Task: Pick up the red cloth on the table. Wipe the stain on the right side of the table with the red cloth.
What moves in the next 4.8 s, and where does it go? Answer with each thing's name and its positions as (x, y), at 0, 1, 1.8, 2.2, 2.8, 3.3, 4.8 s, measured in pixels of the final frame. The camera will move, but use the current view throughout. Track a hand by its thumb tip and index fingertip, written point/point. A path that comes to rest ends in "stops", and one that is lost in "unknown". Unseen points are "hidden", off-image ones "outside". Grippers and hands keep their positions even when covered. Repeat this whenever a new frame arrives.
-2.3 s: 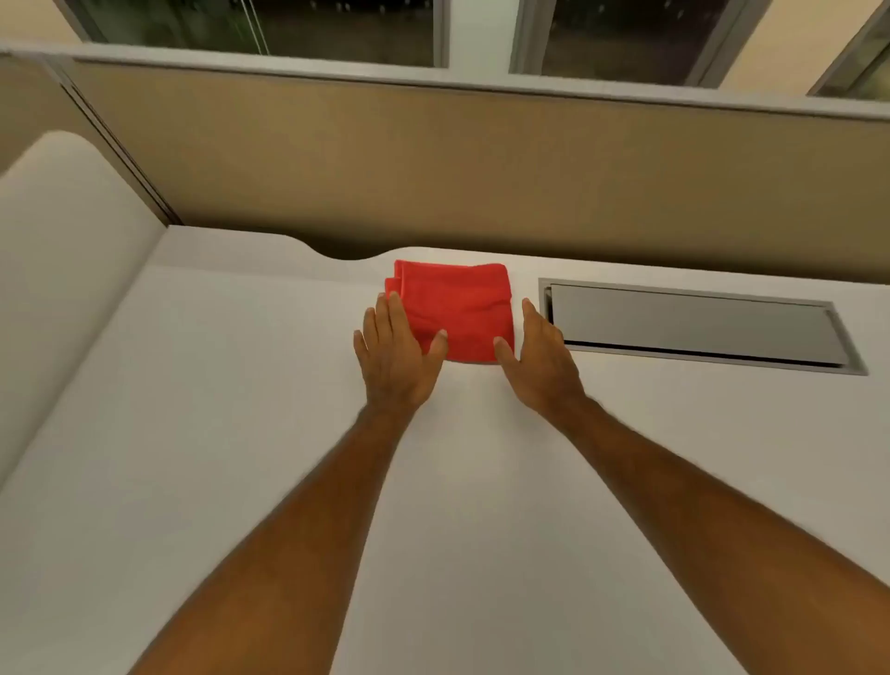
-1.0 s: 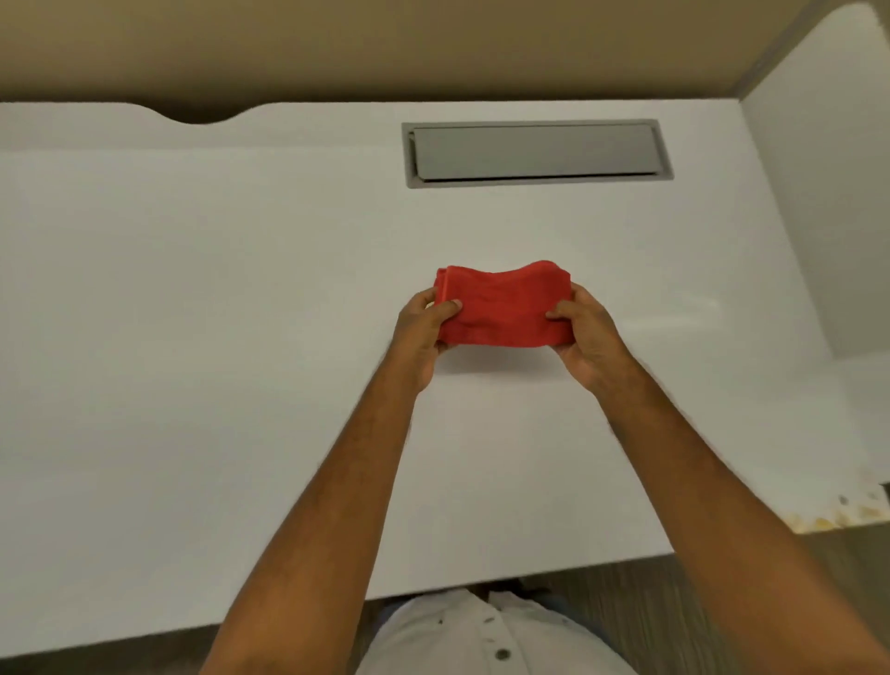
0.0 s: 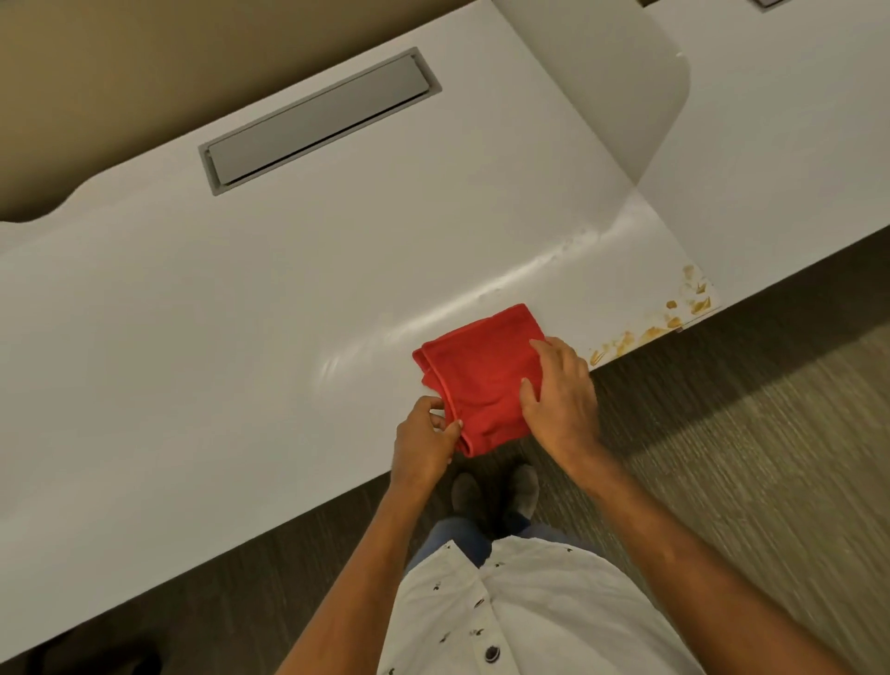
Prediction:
red cloth: (485, 377) (549, 343) (575, 342) (545, 357) (568, 355) (577, 353) (595, 328)
left hand: (457, 414)/(446, 403) (437, 381)/(414, 349) (437, 381)/(415, 349) (437, 382)/(416, 352) (438, 381)/(415, 350) (440, 382)/(417, 349) (598, 342)/(590, 310)
right hand: (516, 381)/(530, 340) (511, 343)/(538, 304) (553, 345)/(569, 311) (521, 353)/(539, 321) (544, 352)/(558, 319) (549, 359)/(561, 326) (599, 355)/(606, 336)

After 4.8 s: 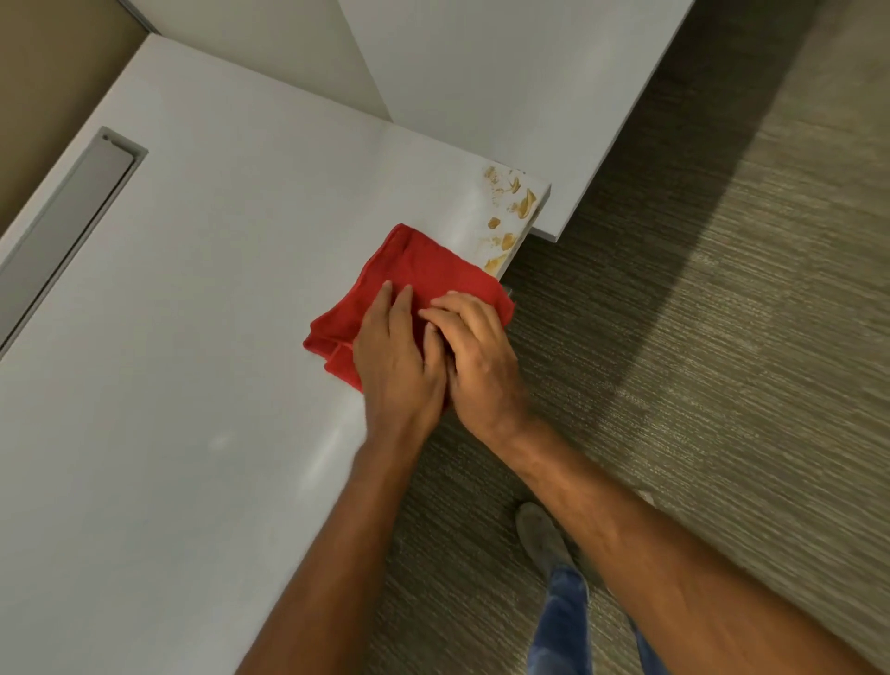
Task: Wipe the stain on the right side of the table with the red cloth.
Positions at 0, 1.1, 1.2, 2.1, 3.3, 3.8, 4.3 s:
red cloth: (409, 306) (401, 303) (402, 308) (412, 317) (423, 288) (420, 262) (448, 210)
left hand: (423, 320)/(400, 288) (404, 302)/(384, 260) (407, 314)/(389, 271) (421, 329)/(394, 288) (336, 297)/(300, 274) stops
right hand: (439, 333)/(436, 306) (405, 304)/(400, 253) (412, 314)/(407, 263) (433, 331)/(420, 284) (361, 295)/(382, 240) (367, 255)/(388, 208) (398, 194)/(422, 154)

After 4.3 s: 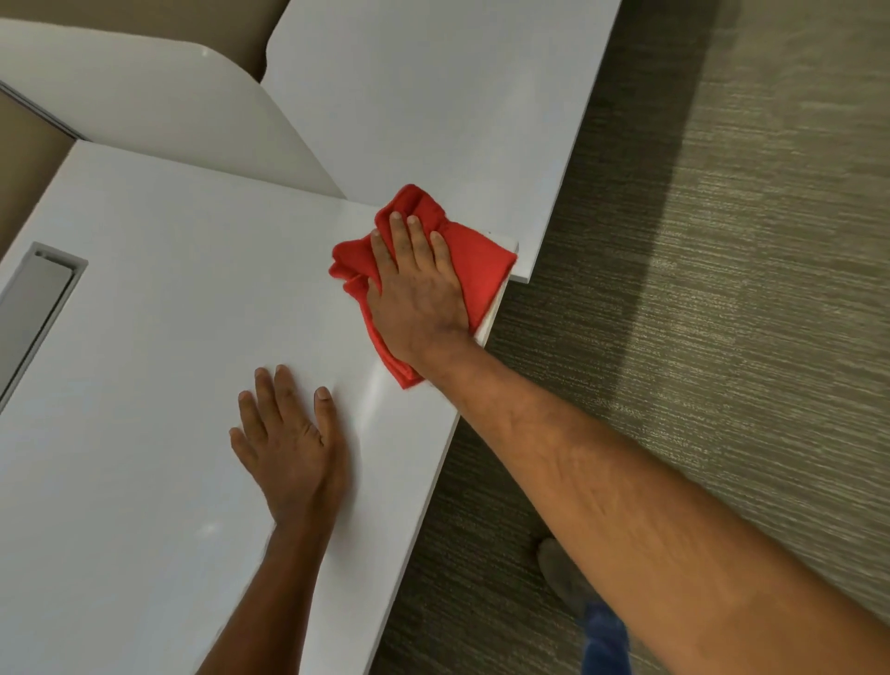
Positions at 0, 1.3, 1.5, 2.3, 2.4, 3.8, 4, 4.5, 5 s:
red cloth: (420, 281) (476, 278) (430, 352) (440, 341) (422, 363) (438, 338) (418, 406) (412, 284) (412, 495)
right hand: (366, 275)/(383, 229) (429, 272)/(455, 229) (379, 353)/(406, 300) (390, 350)/(419, 298) (354, 374)/(375, 316) (389, 340)/(412, 290) (357, 431)/(369, 366) (362, 298)/(372, 252) (383, 502)/(409, 441)

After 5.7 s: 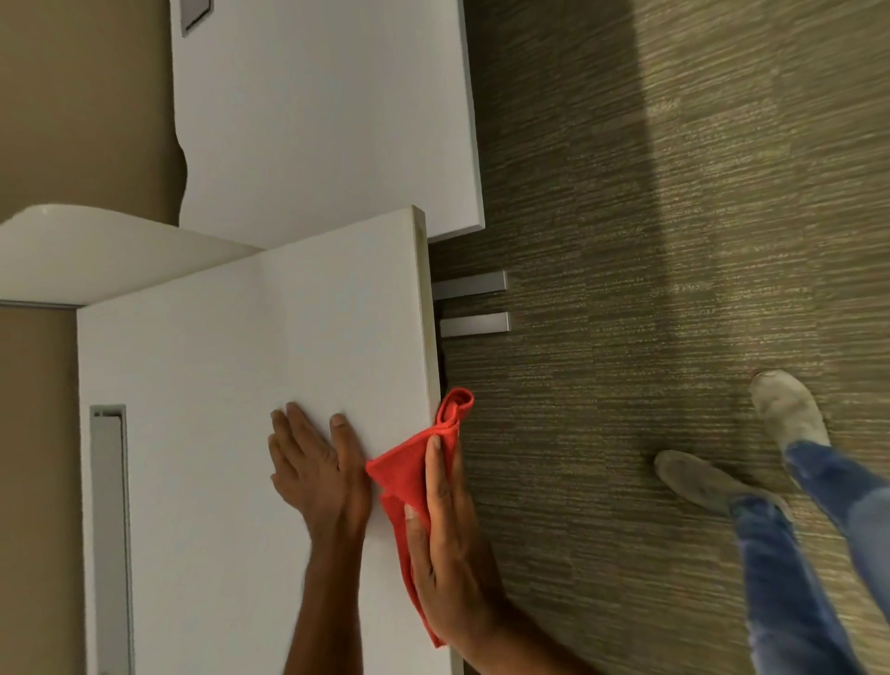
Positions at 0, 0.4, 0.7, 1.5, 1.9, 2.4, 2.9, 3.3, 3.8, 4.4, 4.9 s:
red cloth: (420, 494) (417, 362) (400, 232) (409, 356) (399, 241) (421, 499) (404, 297) (390, 247) (411, 247) (404, 226) (350, 254)
left hand: (330, 421)/(283, 407) (338, 367)/(293, 352) (340, 365)/(294, 352) (338, 367)/(293, 351) (339, 365)/(295, 351) (340, 364)/(296, 351) (338, 365)/(293, 352) (335, 360)/(290, 352) (313, 282)/(274, 310) stops
right hand: (413, 494)/(439, 434) (400, 338)/(428, 282) (385, 215)/(415, 160) (393, 344)/(423, 291) (389, 228)/(421, 180) (407, 506)/(444, 447) (395, 278)/(425, 222) (383, 225)/(394, 174) (406, 254)/(418, 198) (398, 200)/(401, 194) (314, 232)/(309, 222)

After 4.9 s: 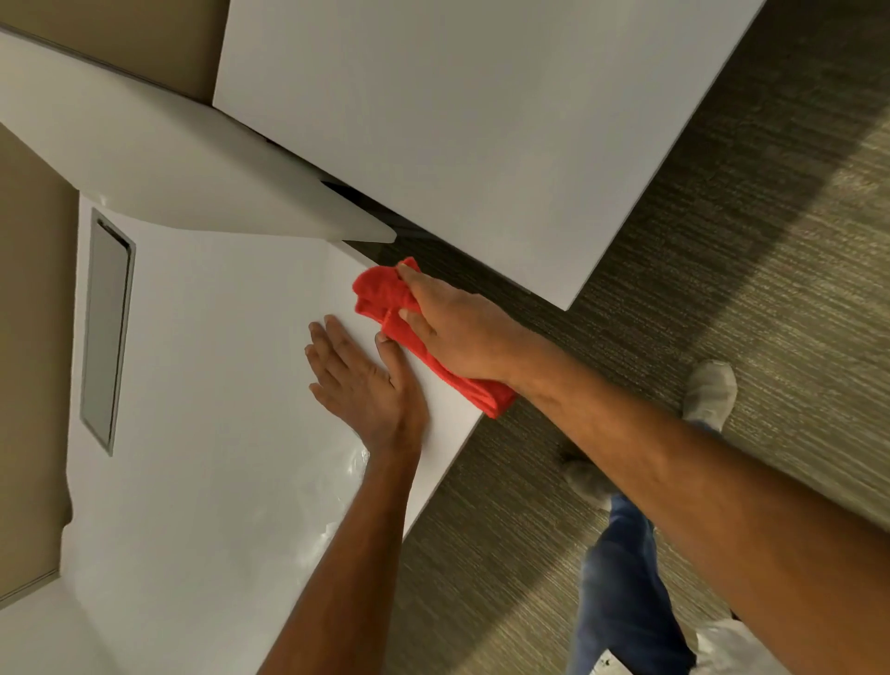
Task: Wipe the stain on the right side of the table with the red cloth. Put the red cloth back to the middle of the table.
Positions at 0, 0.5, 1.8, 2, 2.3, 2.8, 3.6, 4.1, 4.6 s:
red cloth: (424, 337) (475, 376) (369, 300) (414, 336) (449, 369) (404, 444) (292, 607) (303, 600) (149, 609)
left hand: (375, 337)/(324, 322) (375, 338)/(323, 321) (376, 337)/(323, 322) (375, 339)/(324, 324) (370, 344)/(323, 326) (325, 510)/(305, 472) (242, 604)/(246, 573) (257, 569)/(266, 571) (111, 618)/(138, 603)
right hand: (401, 303)/(400, 255) (454, 351)/(453, 294) (343, 275)/(350, 245) (390, 313)/(396, 264) (425, 370)/(461, 301) (360, 463)/(365, 412) (297, 647)/(268, 598) (298, 578)/(301, 562) (120, 589)/(119, 565)

